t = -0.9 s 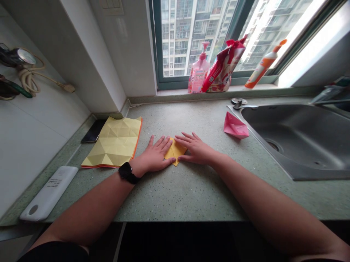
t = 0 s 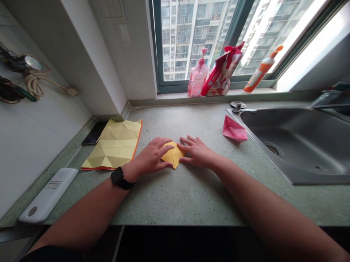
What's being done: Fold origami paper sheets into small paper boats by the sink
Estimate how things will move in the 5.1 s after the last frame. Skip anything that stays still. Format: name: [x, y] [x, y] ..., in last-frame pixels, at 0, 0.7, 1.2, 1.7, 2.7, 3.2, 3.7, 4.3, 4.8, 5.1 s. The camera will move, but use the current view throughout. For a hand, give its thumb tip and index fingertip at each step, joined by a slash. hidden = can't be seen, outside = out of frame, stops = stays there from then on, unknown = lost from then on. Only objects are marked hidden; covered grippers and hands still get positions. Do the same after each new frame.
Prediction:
yellow-orange origami paper boat: [174, 154] [172, 151] [172, 151] [175, 158] [177, 161] [177, 160] [178, 159] [180, 159] [178, 158] [176, 158]
left hand: [173, 166]/[175, 149] [168, 157]/[170, 161] [164, 155]/[166, 158] [167, 156]/[169, 158] [174, 157]/[176, 160] [172, 159]/[178, 159] [171, 158]/[176, 159] [173, 162]/[178, 161] [168, 162]/[166, 164] [164, 162]/[159, 166]
right hand: [178, 161]/[175, 145] [179, 159]/[172, 156] [180, 155]/[174, 156] [183, 156]/[177, 158] [179, 150]/[177, 150] [176, 155]/[177, 150] [188, 154]/[185, 143] [177, 154]/[174, 149] stops

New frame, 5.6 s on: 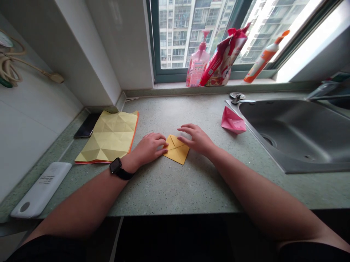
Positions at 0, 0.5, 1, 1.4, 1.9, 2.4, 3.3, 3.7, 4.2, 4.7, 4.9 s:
yellow-orange origami paper boat: [177, 148] [177, 148] [174, 133] [176, 134] [180, 139] [175, 135] [172, 141] [173, 145] stops
left hand: [167, 151]/[166, 149] [168, 146]/[169, 138] [165, 142]/[166, 144] [158, 135]/[158, 136] [170, 145]/[167, 132] [159, 137]/[164, 140] [165, 148]/[168, 148] [166, 148]/[168, 149] [168, 143]/[167, 141] [171, 148]/[173, 149] [172, 148]/[172, 150]
right hand: [177, 139]/[175, 134] [181, 137]/[180, 138] [179, 144]/[177, 145] [183, 134]/[192, 109] [181, 135]/[180, 135] [186, 134]/[180, 135] [180, 148]/[176, 148] [179, 148]/[179, 151] [179, 144]/[176, 141] [176, 144]/[174, 143] [174, 147]/[174, 142]

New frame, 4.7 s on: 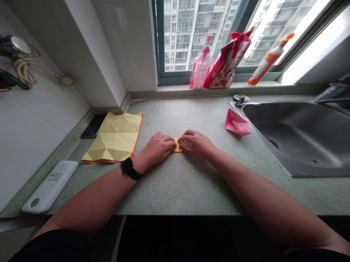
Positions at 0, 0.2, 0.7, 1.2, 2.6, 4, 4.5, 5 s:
yellow-orange origami paper boat: [177, 146] [177, 145] [178, 145] [180, 145] [178, 145] [178, 145] [176, 139] [176, 134]
left hand: [174, 149]/[176, 150] [175, 149]/[175, 151] [176, 149]/[178, 151] [174, 150]/[178, 152] [173, 156]/[177, 156] [175, 152]/[174, 152] [172, 146]/[174, 143] [171, 140]/[177, 135]
right hand: [179, 145]/[177, 144] [178, 148]/[177, 143] [178, 150]/[178, 144] [188, 150]/[185, 136] [176, 149]/[174, 142] [177, 147]/[173, 142] [180, 144]/[177, 137] [176, 143]/[180, 121]

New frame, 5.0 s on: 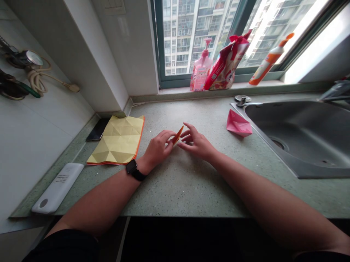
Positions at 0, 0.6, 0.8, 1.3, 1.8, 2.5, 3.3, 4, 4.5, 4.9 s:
yellow-orange origami paper boat: [177, 136] [177, 138] [177, 136] [178, 143] [179, 149] stops
left hand: [173, 141]/[178, 137] [168, 137]/[170, 135] [170, 137]/[170, 135] [173, 143]/[175, 138] [175, 148]/[177, 148] [179, 156]/[180, 149] [176, 152]/[178, 149] [172, 149]/[175, 148] [172, 149]/[175, 148] [175, 151]/[175, 140]
right hand: [177, 145]/[181, 123] [180, 142]/[180, 129] [182, 141]/[182, 133] [181, 142]/[178, 135] [180, 148]/[177, 149] [181, 155]/[175, 148] [179, 151]/[177, 150] [183, 152]/[175, 147] [185, 148]/[179, 143] [182, 147]/[179, 144]

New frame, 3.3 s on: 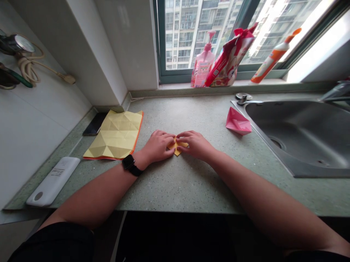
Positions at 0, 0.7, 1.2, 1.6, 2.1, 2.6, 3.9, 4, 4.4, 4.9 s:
yellow-orange origami paper boat: [178, 147] [177, 145] [177, 145] [176, 145] [177, 145] [177, 138] [177, 135] [178, 134] [182, 127] [181, 129]
left hand: [174, 148]/[176, 146] [170, 145]/[173, 145] [170, 145]/[173, 145] [174, 148]/[174, 136] [173, 149]/[173, 140] [173, 140]/[173, 136] [171, 136]/[170, 137] [170, 135]/[169, 136] [166, 132]/[163, 132] [171, 140]/[165, 123]
right hand: [177, 148]/[175, 146] [182, 149]/[174, 144] [183, 145]/[178, 140] [180, 143]/[177, 141] [181, 141]/[179, 139] [183, 136]/[180, 137] [184, 134]/[182, 134] [186, 131]/[184, 132] [197, 121]/[198, 121] [197, 121]/[198, 122]

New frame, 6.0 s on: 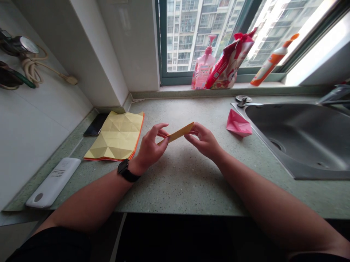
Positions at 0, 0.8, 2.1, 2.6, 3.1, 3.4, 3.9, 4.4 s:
yellow-orange origami paper boat: [179, 133] [178, 143] [175, 152] stops
left hand: [167, 138]/[168, 126] [174, 143]/[173, 141] [177, 158]/[176, 145] [176, 166]/[177, 144] stops
right hand: [183, 136]/[183, 132] [185, 132]/[187, 126] [179, 152]/[176, 146] [180, 158]/[175, 146] [180, 159]/[174, 142] [180, 159]/[173, 143] [182, 154]/[177, 151] [181, 153]/[179, 155]

